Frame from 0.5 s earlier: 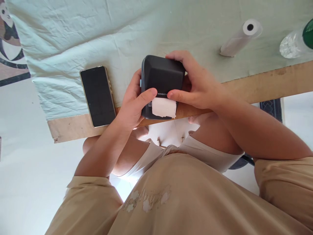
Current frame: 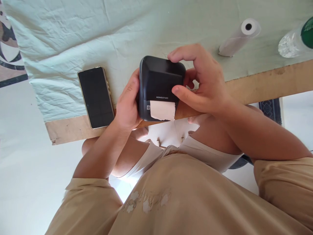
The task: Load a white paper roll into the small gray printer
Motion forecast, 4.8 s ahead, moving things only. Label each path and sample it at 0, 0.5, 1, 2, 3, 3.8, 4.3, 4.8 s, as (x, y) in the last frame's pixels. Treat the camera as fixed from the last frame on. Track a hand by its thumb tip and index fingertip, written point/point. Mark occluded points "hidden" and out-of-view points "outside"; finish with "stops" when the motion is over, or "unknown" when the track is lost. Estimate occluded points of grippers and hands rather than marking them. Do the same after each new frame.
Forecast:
small gray printer: (161, 88) (159, 87) (163, 83) (158, 81) (157, 78) (158, 79) (159, 79) (157, 82)
white paper roll with wide black core: (162, 110) (159, 109) (165, 86) (207, 52) (189, 65) stops
white paper roll with narrow core: (239, 37) (239, 37) (239, 37) (239, 37) (239, 37) (238, 30) (256, 12) (165, 76)
left hand: (130, 66)/(152, 74) (138, 65)/(152, 77) (151, 77)/(157, 76) (136, 67)/(151, 74) (138, 73)/(148, 73) (140, 70)/(151, 73) (143, 72)/(151, 73) (145, 75)/(150, 77)
right hand: (170, 89)/(165, 65) (165, 102)/(159, 67) (207, 41)/(215, 59) (204, 51)/(192, 60) (227, 37)/outside (226, 51)/outside (249, 21)/outside (174, 88)/(152, 80)

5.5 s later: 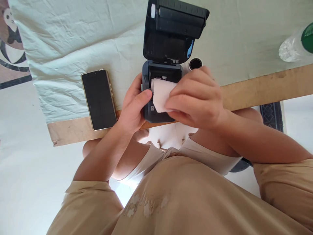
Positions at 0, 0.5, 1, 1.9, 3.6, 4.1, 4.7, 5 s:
small gray printer: (161, 85) (162, 86) (167, 86) (167, 89) stops
white paper roll with narrow core: (164, 93) (163, 95) (168, 99) (170, 111) (162, 120) stops
left hand: (144, 85)/(152, 81) (160, 102)/(155, 77) (161, 118)/(147, 63) (164, 125)/(147, 61) (160, 109)/(160, 83) (131, 73)/(156, 86) (138, 78)/(150, 91) (140, 74)/(155, 86)
right hand: (169, 97)/(170, 107) (168, 106)/(170, 103) (199, 52)/(198, 30) (185, 90)/(174, 94) (169, 111)/(163, 69) (172, 101)/(167, 70) (172, 100)/(163, 67) (171, 109)/(165, 69)

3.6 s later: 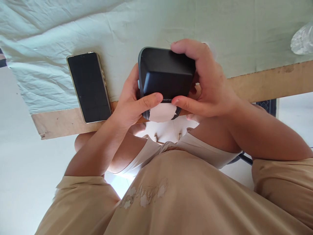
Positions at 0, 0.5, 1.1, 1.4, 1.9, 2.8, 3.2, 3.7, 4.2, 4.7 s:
small gray printer: (165, 82) (166, 80) (165, 78) (167, 80) (173, 80) (165, 74) stops
white paper roll with wide black core: (209, 52) (209, 52) (209, 52) (209, 52) (209, 52) (209, 52) (209, 52) (208, 52) (210, 54) (211, 63)
white paper roll with narrow core: hidden hidden (165, 112) (167, 114) hidden (280, 18) (296, 5) (279, 10) stops
left hand: (159, 101)/(160, 71) (126, 54)/(155, 74) (134, 63)/(148, 80) (136, 58)/(154, 74) (157, 75)/(169, 58) (148, 65)/(153, 59) (152, 65)/(155, 60) stops
right hand: (169, 104)/(165, 51) (173, 92)/(170, 53) (173, 91)/(165, 50) (172, 101)/(167, 54) (217, 44)/(211, 57) unknown

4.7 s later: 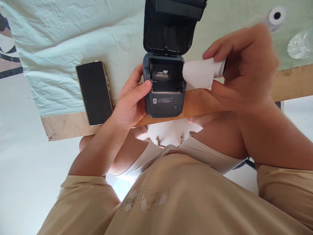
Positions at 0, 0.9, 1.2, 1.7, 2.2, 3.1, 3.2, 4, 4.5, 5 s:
white paper roll with wide black core: (205, 70) (171, 74) (167, 73) (165, 72) (166, 78) (166, 90) (165, 90) (166, 110) (167, 111) (164, 108)
left hand: (151, 74)/(156, 66) (149, 78)/(153, 66) (152, 74)/(154, 64) (156, 73)/(160, 66) (157, 73)/(161, 66) (168, 94)/(160, 70) (166, 95)/(161, 71) (164, 103)/(157, 71) (156, 82)/(156, 71) (132, 63)/(155, 74)
right hand: (199, 79)/(204, 66) (172, 81)/(178, 73) (172, 79)/(178, 77) (176, 80)/(176, 81) (180, 76)/(176, 76) (173, 97)/(171, 96) (169, 97)/(167, 89) (169, 93)/(169, 61) (165, 97)/(164, 60) (166, 95)/(167, 48)

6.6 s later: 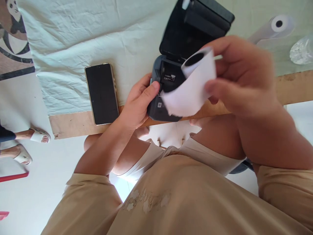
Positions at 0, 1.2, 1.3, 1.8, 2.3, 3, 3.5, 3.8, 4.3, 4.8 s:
white paper roll with wide black core: (197, 73) (204, 68) stops
white paper roll with narrow core: (269, 30) (269, 30) (269, 30) (266, 32) (281, 13) (189, 75) (177, 82) (176, 81) (169, 90) (171, 93)
left hand: (158, 73)/(165, 86) (150, 72)/(161, 80) (152, 71)/(165, 76) (150, 70)/(166, 76) (151, 69)/(166, 76) (152, 71)/(159, 79) (157, 77)/(158, 81) (159, 76)/(161, 82) (169, 91)/(161, 79) (170, 97)/(162, 75)
right hand: (195, 86)/(188, 66) (243, 33)/outside (226, 51)/(244, 13) (245, 50)/(261, 20) (263, 36)/outside (186, 78)/(168, 68) (174, 83)/(170, 83) (180, 81)/(177, 90) (165, 114)/(168, 111) (181, 89)/(183, 58)

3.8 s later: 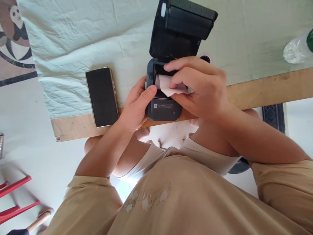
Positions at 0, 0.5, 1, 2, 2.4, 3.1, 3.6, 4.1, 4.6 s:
white paper roll with narrow core: (170, 84) (166, 92) (167, 95) (166, 115) (165, 116) (165, 115) (165, 115) (172, 94) (175, 97)
left hand: (156, 78)/(159, 84) (166, 92)/(159, 81) (168, 99)/(160, 77) (155, 86)/(161, 77) (155, 86)/(159, 76) (139, 72)/(159, 81) (136, 75)/(151, 85) (156, 78)/(162, 80) (159, 82)/(170, 82)
right hand: (177, 83)/(174, 92) (163, 115)/(166, 112) (178, 91)/(179, 62) unknown

